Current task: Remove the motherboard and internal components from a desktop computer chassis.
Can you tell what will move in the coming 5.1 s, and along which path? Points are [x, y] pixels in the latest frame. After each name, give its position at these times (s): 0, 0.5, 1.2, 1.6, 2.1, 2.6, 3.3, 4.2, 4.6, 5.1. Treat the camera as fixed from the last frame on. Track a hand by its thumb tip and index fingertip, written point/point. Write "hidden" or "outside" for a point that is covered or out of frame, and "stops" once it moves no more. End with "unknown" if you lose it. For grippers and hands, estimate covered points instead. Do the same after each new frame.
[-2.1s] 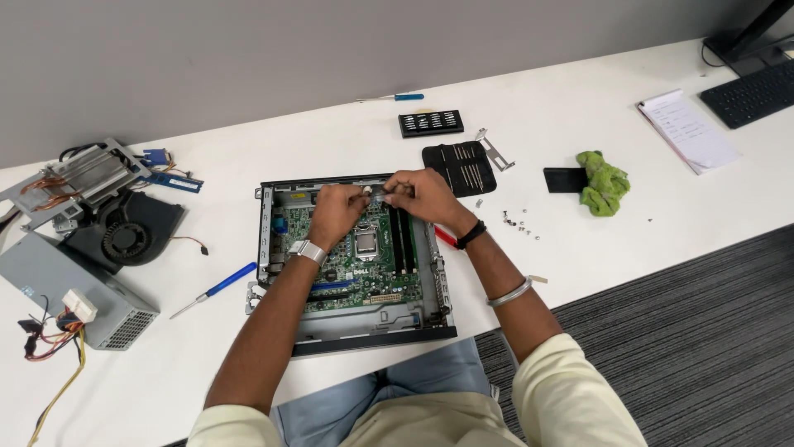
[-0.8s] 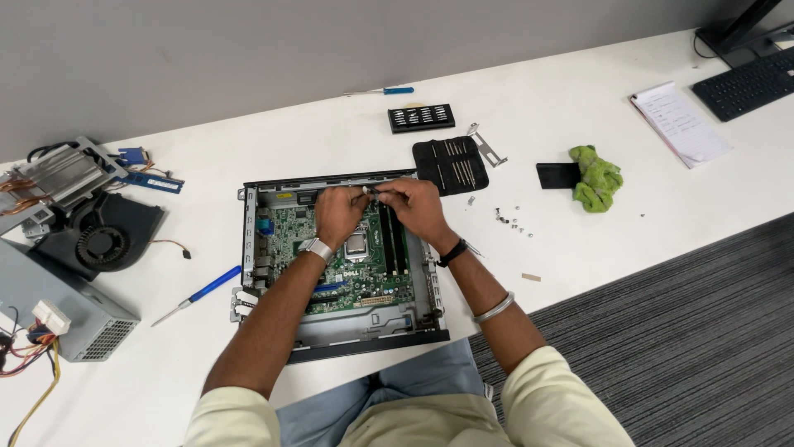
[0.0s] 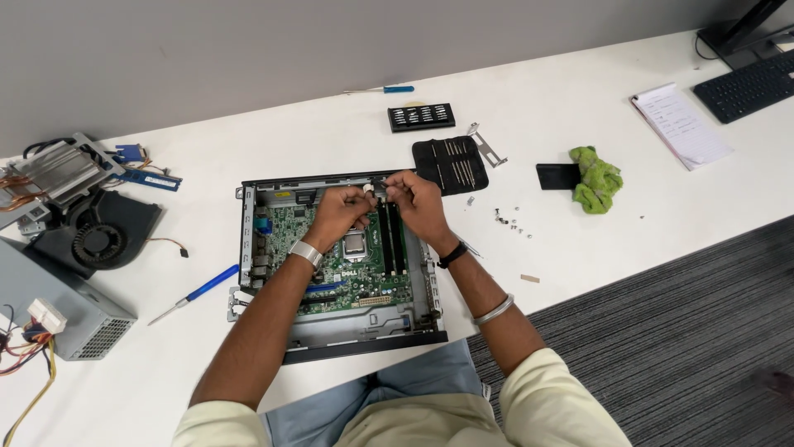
right hand: [389, 188]/[387, 184] [388, 192]/[385, 187] [382, 198]/[380, 192] [382, 198]/[381, 192] [381, 198]/[380, 192] [382, 198]/[381, 193] [386, 203]/[388, 203] stops

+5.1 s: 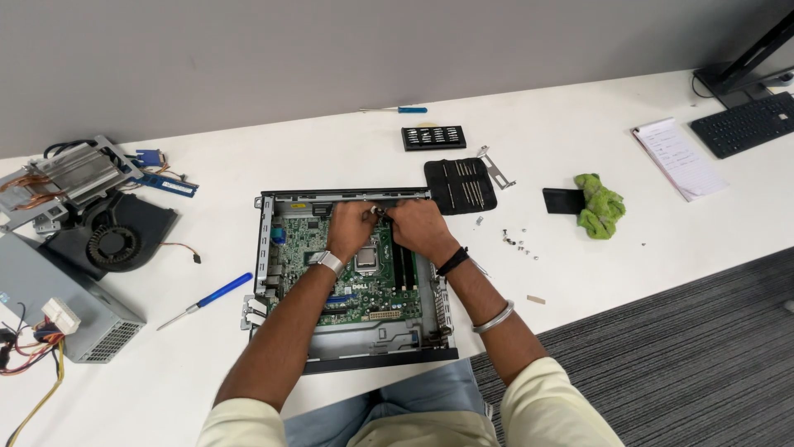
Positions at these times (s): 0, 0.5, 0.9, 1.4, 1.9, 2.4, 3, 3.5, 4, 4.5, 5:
thin black cable with white connector: [377, 210] [377, 210] [379, 210] [380, 212] [382, 212] [384, 214] [384, 209] [390, 210] [393, 212] [392, 206] [385, 211]
left hand: [370, 214]/[379, 210] [378, 214]/[382, 210] [375, 214]/[377, 215] [374, 216]/[377, 217] [377, 217]/[379, 214] [375, 218]/[377, 218] [384, 225]/[382, 230] [383, 228]/[389, 221] [382, 220]/[384, 220] [378, 217]/[380, 207] [379, 215]/[381, 209]
right hand: [399, 221]/[395, 218] [400, 220]/[396, 219] [399, 221]/[396, 219] [399, 219]/[391, 214] [400, 224]/[395, 219] [400, 224]/[397, 221] [396, 207]/[389, 198] [397, 200]/[389, 202] [392, 216]/[393, 215] [392, 208]/[391, 206] [388, 212]/[387, 210]

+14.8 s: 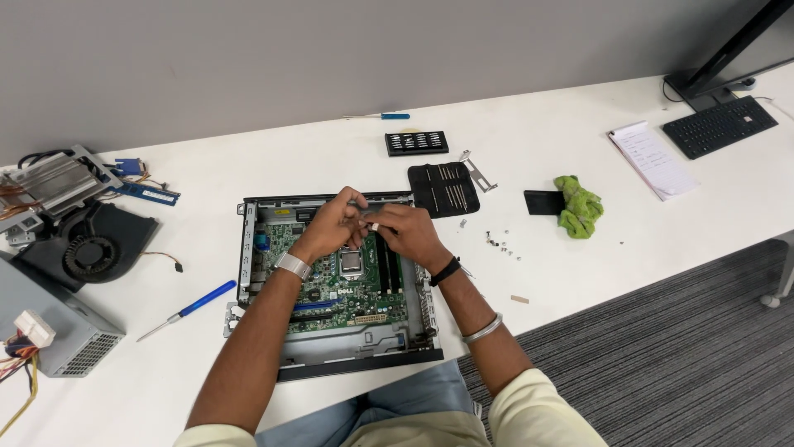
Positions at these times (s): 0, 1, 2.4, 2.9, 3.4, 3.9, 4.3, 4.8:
open desktop chassis with motherboard: [334, 284] [353, 295] [362, 306] stops
left hand: [362, 218]/[364, 208] [328, 224]/[290, 239] [338, 278]/[342, 273] stops
right hand: [377, 227]/[366, 218] [394, 222]/[381, 214] [389, 224]/[385, 225] stops

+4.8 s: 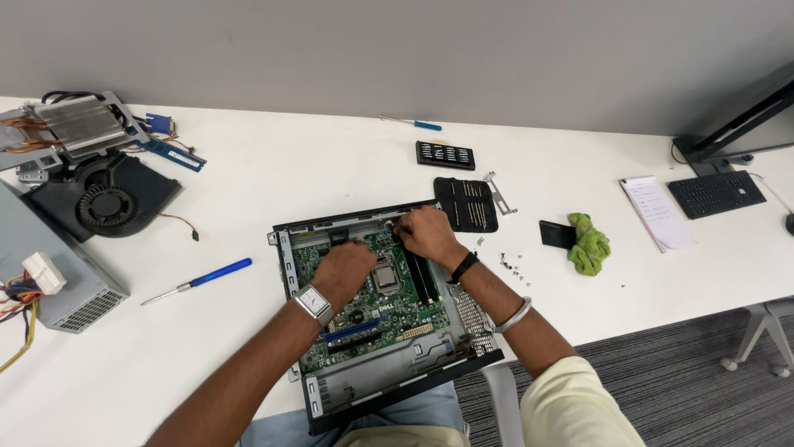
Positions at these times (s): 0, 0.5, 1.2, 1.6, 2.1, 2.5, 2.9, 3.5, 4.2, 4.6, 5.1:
left hand: [350, 275]/[356, 271] [351, 275]/[357, 272] [376, 252]/[375, 250] [384, 241]/[384, 236] [383, 238]/[382, 237] [385, 237]/[382, 239] [384, 239]/[384, 239] [382, 240]/[385, 239] [377, 242]/[378, 243] [380, 255]/[377, 242] [382, 283]/[376, 238]
right hand: [401, 232]/[403, 233] [401, 232]/[400, 232] [401, 237]/[405, 236] [402, 239]/[405, 237] [402, 237]/[405, 235] [403, 237]/[406, 236] [412, 241]/[413, 239] stops

